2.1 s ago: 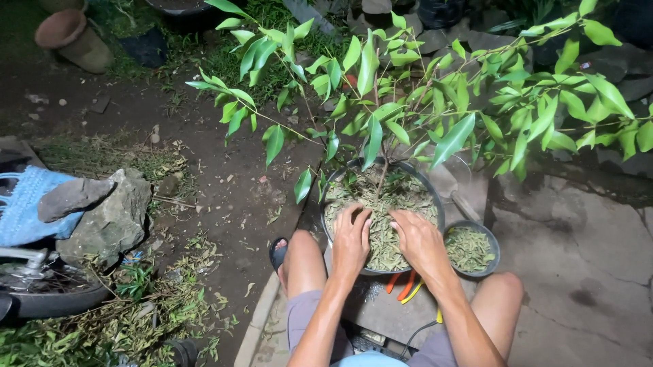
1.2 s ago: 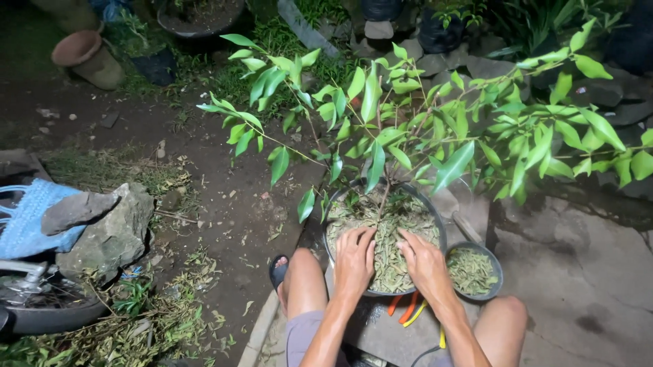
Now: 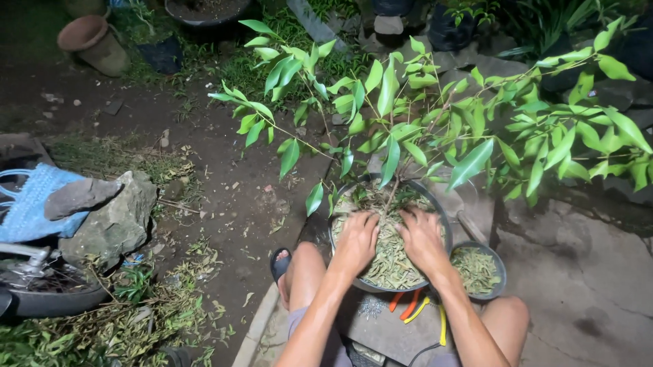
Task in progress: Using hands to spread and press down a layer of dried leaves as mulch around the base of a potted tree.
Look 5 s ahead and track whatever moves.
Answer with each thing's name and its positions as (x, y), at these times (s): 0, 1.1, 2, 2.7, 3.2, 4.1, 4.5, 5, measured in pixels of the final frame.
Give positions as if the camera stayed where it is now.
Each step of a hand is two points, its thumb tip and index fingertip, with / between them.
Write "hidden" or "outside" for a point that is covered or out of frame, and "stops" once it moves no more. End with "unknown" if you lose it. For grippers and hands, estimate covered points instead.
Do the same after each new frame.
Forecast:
left hand: (378, 228)/(380, 218) (398, 275)/(383, 232) (375, 232)/(380, 225) (378, 232)/(380, 227) (380, 234)/(381, 227) (377, 275)/(369, 239) (389, 239)/(390, 225) (384, 235)/(379, 226)
right hand: (395, 227)/(400, 214) (388, 267)/(395, 234) (408, 243)/(408, 229) (409, 248)/(406, 233) (420, 249)/(422, 235) (396, 238)/(394, 227) (394, 259)/(397, 235) (410, 242)/(411, 229)

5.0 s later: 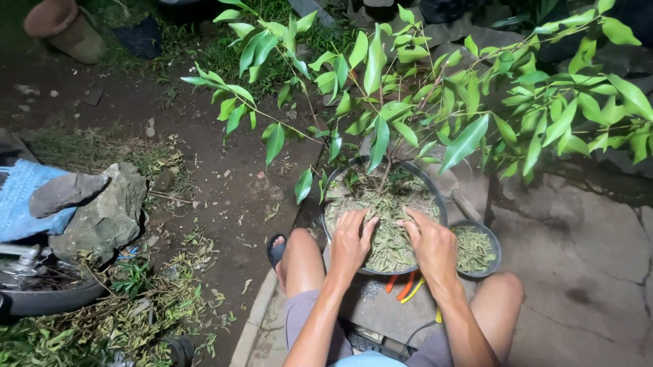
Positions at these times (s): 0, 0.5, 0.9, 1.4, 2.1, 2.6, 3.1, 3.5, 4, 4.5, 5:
left hand: (377, 220)/(371, 211) (377, 221)/(369, 216) (378, 222)/(371, 218) (384, 226)/(382, 217) (356, 229)/(352, 208) (373, 231)/(378, 216) (369, 225)/(371, 213) (371, 226)/(372, 215) (371, 225)/(372, 215) (372, 226)/(375, 215) (381, 249)/(377, 226)
right hand: (403, 226)/(404, 212) (400, 228)/(402, 210) (411, 229)/(404, 216) (469, 235)/(468, 227) (397, 217)/(400, 201) (382, 246)/(379, 223) (400, 230)/(395, 206) (398, 233)/(398, 226) (404, 232)/(400, 221) (443, 231)/(446, 222) (402, 256)/(408, 225)

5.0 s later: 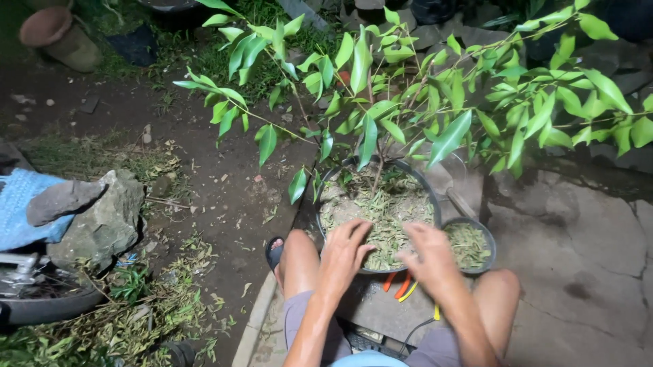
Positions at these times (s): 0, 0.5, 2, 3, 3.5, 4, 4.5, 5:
left hand: (375, 246)/(370, 223) (360, 234)/(358, 211) (369, 223)/(371, 208) (372, 224)/(370, 215) (372, 225)/(371, 216) (349, 210)/(341, 196) (382, 249)/(385, 228) (366, 258)/(366, 222)
right hand: (396, 253)/(401, 222) (379, 219)/(388, 194) (383, 227)/(385, 208) (394, 226)/(388, 213) (401, 225)/(395, 213) (423, 225)/(421, 215) (466, 243)/(469, 218) (383, 237)/(375, 218)

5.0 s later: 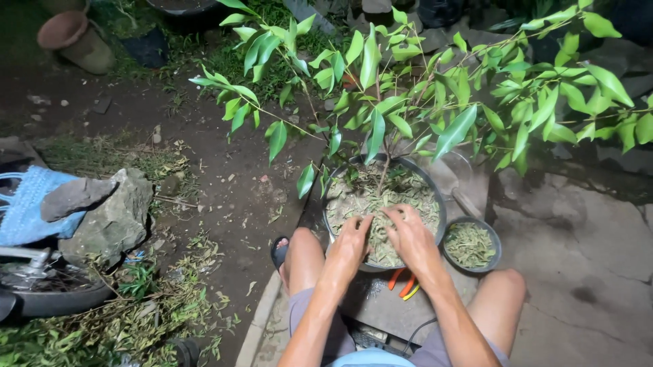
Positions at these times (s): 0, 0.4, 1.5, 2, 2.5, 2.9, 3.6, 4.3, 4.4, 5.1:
pile of dried leaves: (380, 232) (386, 229) (388, 233) (393, 230) (382, 231) (378, 229) (383, 229) (387, 228) stops
left hand: (372, 253)/(372, 218) (384, 223)/(386, 210) (376, 216)/(378, 210) (398, 235)/(396, 218) (372, 250)/(363, 213) (358, 222)/(370, 201) (376, 226)/(378, 210) (369, 226)/(378, 210) stops
right hand: (389, 232)/(382, 215) (389, 236)/(395, 213) (398, 221)/(398, 218) (473, 235)/(483, 223) (399, 219)/(394, 206) (394, 222)/(386, 208) (392, 229)/(387, 210) (398, 224)/(396, 216) (399, 222)/(396, 215) (404, 221)/(401, 214)

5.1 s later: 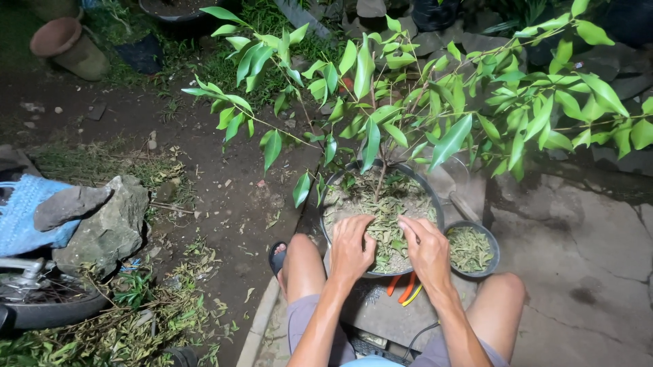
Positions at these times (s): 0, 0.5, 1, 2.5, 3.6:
left hand: (366, 235)/(375, 219) (367, 235)/(375, 219) (373, 233)/(375, 218) (373, 232)/(376, 212) (357, 224)/(368, 213)
right hand: (402, 229)/(398, 222) (399, 230)/(398, 225) (472, 243)/(474, 237) (390, 237)/(383, 215) (396, 229)/(394, 213)

